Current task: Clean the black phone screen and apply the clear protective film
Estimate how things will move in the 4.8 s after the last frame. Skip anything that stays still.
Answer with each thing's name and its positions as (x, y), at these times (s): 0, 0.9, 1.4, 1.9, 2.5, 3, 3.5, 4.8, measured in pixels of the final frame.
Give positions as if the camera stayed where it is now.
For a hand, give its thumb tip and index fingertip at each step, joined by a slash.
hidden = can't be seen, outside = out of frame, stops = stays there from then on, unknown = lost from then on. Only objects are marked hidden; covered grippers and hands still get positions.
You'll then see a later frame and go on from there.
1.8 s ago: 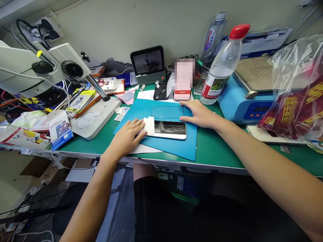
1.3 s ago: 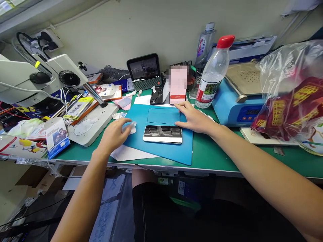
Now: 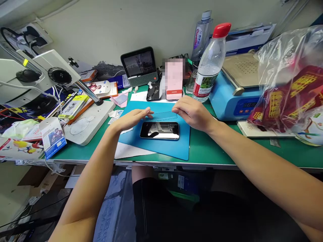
clear protective film: (161, 116) (160, 124) (161, 126) (160, 128) stops
left hand: (151, 107)/(154, 117) (155, 130)/(155, 115) (154, 139)/(153, 116) stops
right hand: (172, 110)/(173, 115) (167, 133)/(164, 117) (170, 137)/(169, 120) (170, 140)/(167, 121) stops

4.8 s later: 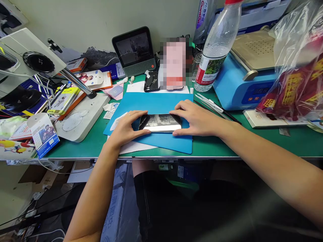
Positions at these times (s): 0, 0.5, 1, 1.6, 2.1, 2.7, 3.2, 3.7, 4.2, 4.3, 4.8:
white cleaning wipe: (117, 122) (117, 122) (124, 120) (146, 118) hidden hidden (149, 114) (134, 122) (136, 124) (139, 120) (145, 116)
left hand: (152, 131)/(150, 111) (152, 130)/(150, 112) (128, 119)/(128, 117) (151, 122)/(153, 124) (177, 120)/(178, 123) (172, 120)/(174, 122) (153, 121)/(156, 123) (139, 121)/(142, 124) (142, 120)/(144, 122) (144, 122)/(147, 123) (159, 132)/(159, 120)
right hand: (173, 136)/(168, 115) (174, 136)/(167, 113) (174, 115)/(167, 113) (177, 111)/(168, 113) (179, 111)/(173, 118) (179, 111)/(170, 115) (178, 110)/(168, 111) (179, 110)/(168, 113) (174, 124)/(167, 112) (175, 133)/(165, 113) (176, 134)/(165, 112)

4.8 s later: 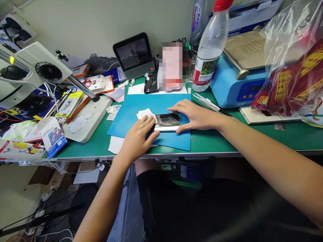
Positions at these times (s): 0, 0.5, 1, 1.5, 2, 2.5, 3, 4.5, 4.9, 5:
white cleaning wipe: (146, 116) (149, 115) (145, 118) (143, 114) (148, 113) (148, 113) (143, 121) (149, 119) (148, 119) (146, 124)
left hand: (159, 131)/(159, 120) (163, 127)/(159, 116) (160, 133)/(158, 121) (154, 126)/(152, 117) (162, 124)/(161, 116) (159, 124)/(160, 117) (155, 130)/(156, 120) (160, 129)/(159, 119) (157, 130)/(158, 120) (158, 136)/(158, 124)
right hand: (175, 132)/(165, 112) (174, 132)/(165, 110) (175, 133)/(165, 110) (174, 131)/(165, 109) (178, 119)/(165, 110) (178, 118)/(165, 110) (179, 116)/(164, 111) (180, 112)/(165, 106) stops

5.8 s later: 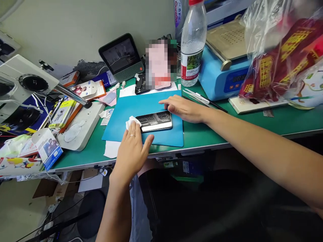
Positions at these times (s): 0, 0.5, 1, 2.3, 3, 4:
white cleaning wipe: (133, 124) (159, 119) (151, 115) (140, 118) (146, 115) (141, 113)
left hand: (152, 134)/(141, 122) (190, 141)/(170, 120) (180, 125)/(161, 113) (157, 127)/(151, 116) (163, 123)/(155, 114) (154, 127)/(152, 115)
right hand: (170, 105)/(157, 105) (170, 104)/(158, 104) (170, 104)/(157, 104) (166, 130)/(161, 112) (166, 123)/(157, 98) (165, 124)/(157, 95)

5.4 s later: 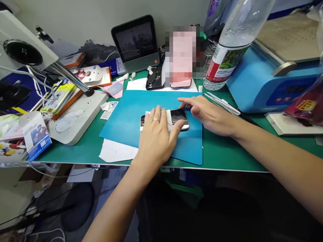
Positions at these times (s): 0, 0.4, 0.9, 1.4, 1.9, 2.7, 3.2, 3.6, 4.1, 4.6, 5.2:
white cleaning wipe: (159, 119) (153, 120) (140, 122) (162, 123) (151, 121) (162, 119) (165, 119) (171, 119) (162, 117) (152, 117) (172, 118)
left hand: (180, 119)/(167, 109) (164, 122)/(155, 110) (176, 130)/(155, 111) (209, 131)/(182, 109) (181, 133)/(158, 110) (186, 128)/(170, 109) (193, 130)/(171, 108) (200, 132)/(184, 106) (196, 134)/(173, 109) (183, 131)/(162, 109) (210, 145)/(183, 107)
right hand: (193, 107)/(175, 100) (192, 108)/(176, 102) (185, 113)/(175, 106) (210, 109)/(177, 99) (196, 112)/(175, 107) (193, 122)/(175, 104) (184, 130)/(172, 103) (190, 129)/(176, 103) (190, 117)/(177, 100) (188, 120)/(179, 103) (185, 130)/(175, 103)

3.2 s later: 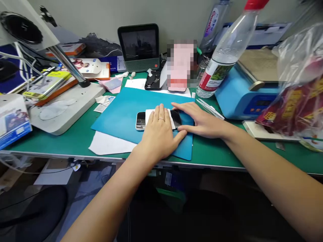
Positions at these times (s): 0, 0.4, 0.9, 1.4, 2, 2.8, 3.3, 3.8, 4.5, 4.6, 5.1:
white cleaning wipe: (160, 118) (165, 117) (158, 115) (148, 114) (166, 117) (164, 118) (162, 126) (164, 113) (164, 117) (150, 118) (155, 115)
left hand: (184, 129)/(166, 108) (190, 131)/(178, 108) (186, 133)/(167, 109) (175, 129)/(157, 108) (197, 143)/(177, 108) (190, 126)/(174, 108) (177, 150)/(172, 116) (184, 132)/(173, 113) (182, 135)/(172, 114) (167, 133)/(158, 114) (178, 132)/(163, 112)
right hand: (177, 128)/(168, 103) (182, 128)/(171, 104) (183, 117)/(173, 101) (181, 119)/(174, 104) (178, 128)/(171, 104) (175, 132)/(172, 102) (176, 135)/(175, 97) (175, 133)/(172, 102) (192, 114)/(173, 99) (192, 112)/(171, 100) (196, 107)/(171, 101)

